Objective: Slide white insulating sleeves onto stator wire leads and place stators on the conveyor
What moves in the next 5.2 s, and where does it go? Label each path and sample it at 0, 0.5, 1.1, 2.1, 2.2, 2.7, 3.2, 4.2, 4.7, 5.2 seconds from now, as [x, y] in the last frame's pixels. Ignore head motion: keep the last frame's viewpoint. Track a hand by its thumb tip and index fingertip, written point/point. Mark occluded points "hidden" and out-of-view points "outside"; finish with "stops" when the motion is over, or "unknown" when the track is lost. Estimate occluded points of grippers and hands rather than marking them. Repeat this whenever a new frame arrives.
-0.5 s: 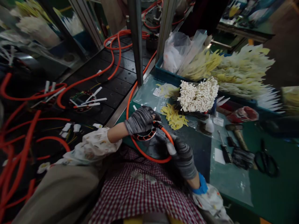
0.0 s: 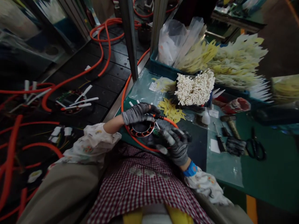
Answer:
stator with orange cable and white-sleeved leads: [142, 124] [140, 123] [140, 125] [141, 125] [141, 125] [143, 125] [142, 124] [143, 125] [144, 124] [149, 131]
small yellow insulating strip: hidden hidden hidden hidden hidden hidden [154, 111] [145, 134] hidden hidden
left hand: [156, 119]/[160, 114] [155, 134]/[164, 130] [155, 135]/[159, 127] [146, 124]/[147, 126] [147, 107]/[148, 107] [164, 108]/[163, 107] [150, 112]/[150, 109] [135, 133]/[141, 133] unknown

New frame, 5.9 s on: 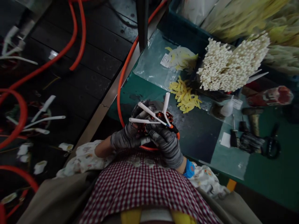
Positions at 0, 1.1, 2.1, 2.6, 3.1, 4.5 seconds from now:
stator with orange cable and white-sleeved leads: [156, 123] [160, 122] [162, 120] [148, 118] [153, 118] [160, 125]
small white glue bottle: [228, 109] [228, 109] [228, 109] [228, 109] [226, 118] [170, 146]
left hand: [152, 138]/[157, 114] [161, 136]/[163, 112] [162, 130]/[168, 112] [153, 128]/[153, 107] [154, 129]/[154, 107] [158, 136]/[162, 127]

